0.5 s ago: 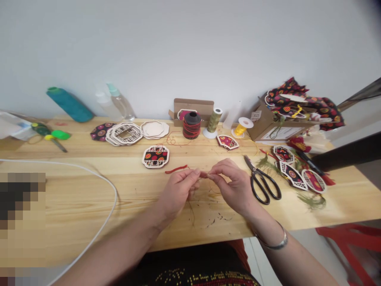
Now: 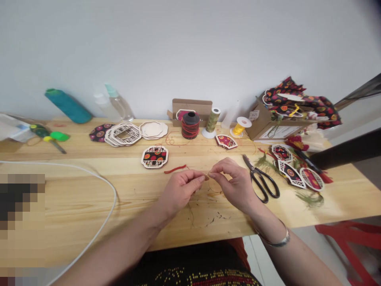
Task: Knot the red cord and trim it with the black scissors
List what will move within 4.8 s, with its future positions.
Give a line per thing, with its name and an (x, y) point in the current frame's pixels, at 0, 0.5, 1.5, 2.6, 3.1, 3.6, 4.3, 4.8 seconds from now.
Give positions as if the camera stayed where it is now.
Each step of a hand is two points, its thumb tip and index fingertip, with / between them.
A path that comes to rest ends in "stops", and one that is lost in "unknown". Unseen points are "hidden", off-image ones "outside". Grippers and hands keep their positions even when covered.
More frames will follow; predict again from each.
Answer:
thin orange thread: (207, 176) (201, 175) (194, 178) (195, 169) (201, 172) (200, 171) (203, 174) (204, 172)
left hand: (206, 176)/(209, 178) (202, 171)/(204, 175) (197, 167)/(198, 170) (198, 165)/(197, 169) (202, 169)/(203, 173) (202, 170)/(203, 177) (203, 174)/(203, 183) (204, 173)/(206, 180)
right hand: (211, 171)/(211, 177) (215, 175)/(213, 178) (202, 180)/(200, 187) (205, 175)/(204, 173) (205, 173)/(203, 177) (203, 171)/(203, 172) (203, 175)/(202, 169) (205, 171)/(208, 174)

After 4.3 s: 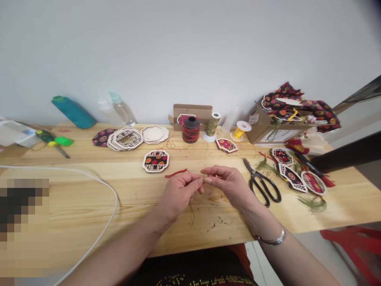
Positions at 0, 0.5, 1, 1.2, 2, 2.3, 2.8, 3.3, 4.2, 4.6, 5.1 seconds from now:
thin orange thread: (204, 179) (205, 176) (205, 178) (200, 170) (209, 172) (203, 189) (190, 174) (199, 173) (221, 163) (219, 174) (195, 200)
left hand: (204, 179)/(204, 188) (204, 177)/(207, 184) (205, 179)/(207, 183) (199, 174)/(202, 175) (208, 193)/(211, 197) (203, 187)/(204, 190) (190, 169)/(191, 167) (199, 175)/(203, 173) (204, 179)/(207, 178) (206, 180)/(213, 195) (202, 176)/(205, 180)
right hand: (204, 179)/(203, 173) (206, 175)/(209, 178) (207, 172)/(207, 176) (211, 172)/(205, 155) (211, 112)/(208, 117) (232, 81)/(233, 73) (254, 187)/(248, 172) (198, 170)/(198, 168) (240, 141)/(242, 145) (227, 157)/(226, 165) (197, 223)/(198, 230)

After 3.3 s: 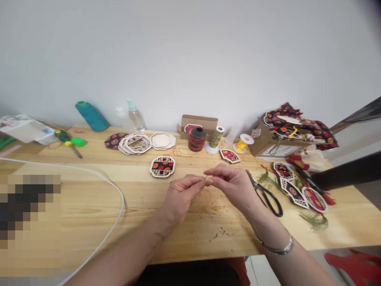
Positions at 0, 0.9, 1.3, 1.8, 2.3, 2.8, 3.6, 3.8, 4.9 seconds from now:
black scissors: (261, 190) (261, 190) (261, 190) (261, 190) (261, 190) (261, 190) (261, 190) (261, 190) (252, 213)
thin orange thread: (206, 180) (227, 172) (225, 182) (200, 207) (197, 206) (208, 194) (213, 191) (215, 189) (207, 182)
left hand: (206, 183)/(210, 181) (209, 187)/(212, 187) (213, 187)/(218, 203) (208, 184)/(210, 188) (206, 184)/(209, 191) (214, 190)/(212, 201) (215, 192)/(217, 197) (214, 191)/(215, 196) (206, 182)/(209, 183)
right hand: (206, 178)/(205, 176) (246, 153)/(248, 157) (233, 167)/(232, 174) (201, 230)/(202, 238) (196, 259)/(199, 263) (208, 202)/(206, 180) (212, 189)/(215, 194) (221, 181)/(221, 185) (253, 227)/(235, 220)

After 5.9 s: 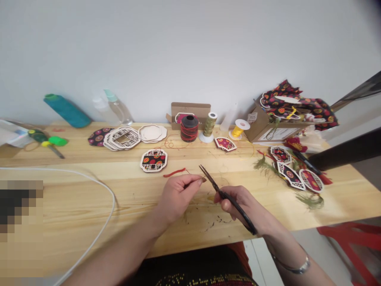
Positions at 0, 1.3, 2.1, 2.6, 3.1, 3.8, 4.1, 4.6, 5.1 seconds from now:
black scissors: (227, 198) (226, 207) (236, 197) (262, 183) stops
thin orange thread: (203, 180) (194, 174) (205, 178) (194, 173) (193, 178) (193, 173) (188, 174) (190, 170) (193, 162)
left hand: (203, 180)/(209, 178) (195, 170)/(197, 170) (203, 178)/(207, 182) (194, 169)/(196, 170) (190, 166)/(191, 165) (191, 163)/(193, 165) (179, 153)/(182, 154) (187, 147)/(190, 149) (199, 160)/(200, 161)
right hand: (220, 203)/(217, 207) (220, 230)/(221, 223) (226, 209)/(236, 205) (266, 188)/(271, 192) (193, 239)/(190, 239) (210, 157)/(215, 164) (191, 257)/(185, 242) (205, 165)/(210, 173) (195, 161)/(199, 165)

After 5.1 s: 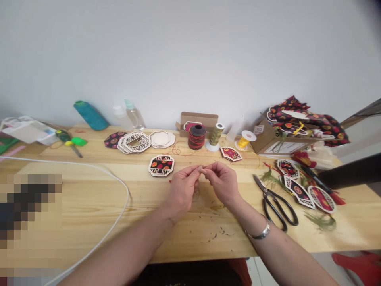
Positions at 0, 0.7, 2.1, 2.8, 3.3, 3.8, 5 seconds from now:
thin orange thread: (200, 169) (202, 167) (204, 170) (205, 170) (205, 171) (205, 170) (212, 177)
left hand: (205, 168)/(206, 169) (203, 165)/(205, 165) (206, 169)/(207, 168) (206, 170)/(207, 168) (206, 170)/(207, 169) (208, 169)/(208, 168) (214, 177)/(216, 181)
right hand: (201, 169)/(205, 173) (209, 165)/(213, 156) (206, 169)/(214, 165) (206, 167)/(215, 164) (205, 168)/(214, 165) (207, 167)/(214, 164) (215, 176)/(209, 172)

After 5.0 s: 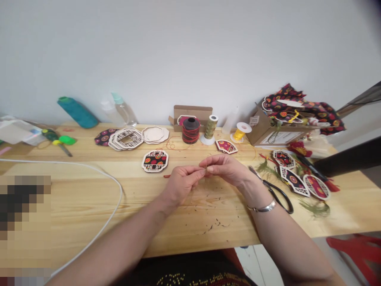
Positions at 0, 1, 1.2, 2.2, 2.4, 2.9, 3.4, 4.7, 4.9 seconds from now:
thin orange thread: (205, 170) (207, 170) (204, 167) (204, 165) (203, 164) (207, 162) (210, 160) (198, 175) (197, 179)
left hand: (208, 170)/(210, 174) (207, 169)/(210, 173) (204, 167)/(207, 167) (205, 167)/(208, 169) (204, 165)/(208, 169) (207, 167)/(209, 170) (207, 167)/(208, 171) (203, 164)/(202, 174) (202, 165)/(203, 171)
right hand: (208, 168)/(202, 165) (210, 152)/(205, 162) (208, 154)/(202, 161) (201, 164)/(205, 167) (203, 163)/(206, 166) (208, 156)/(213, 161) (218, 146)/(217, 153) (200, 179)/(205, 185) (198, 189)/(204, 193)

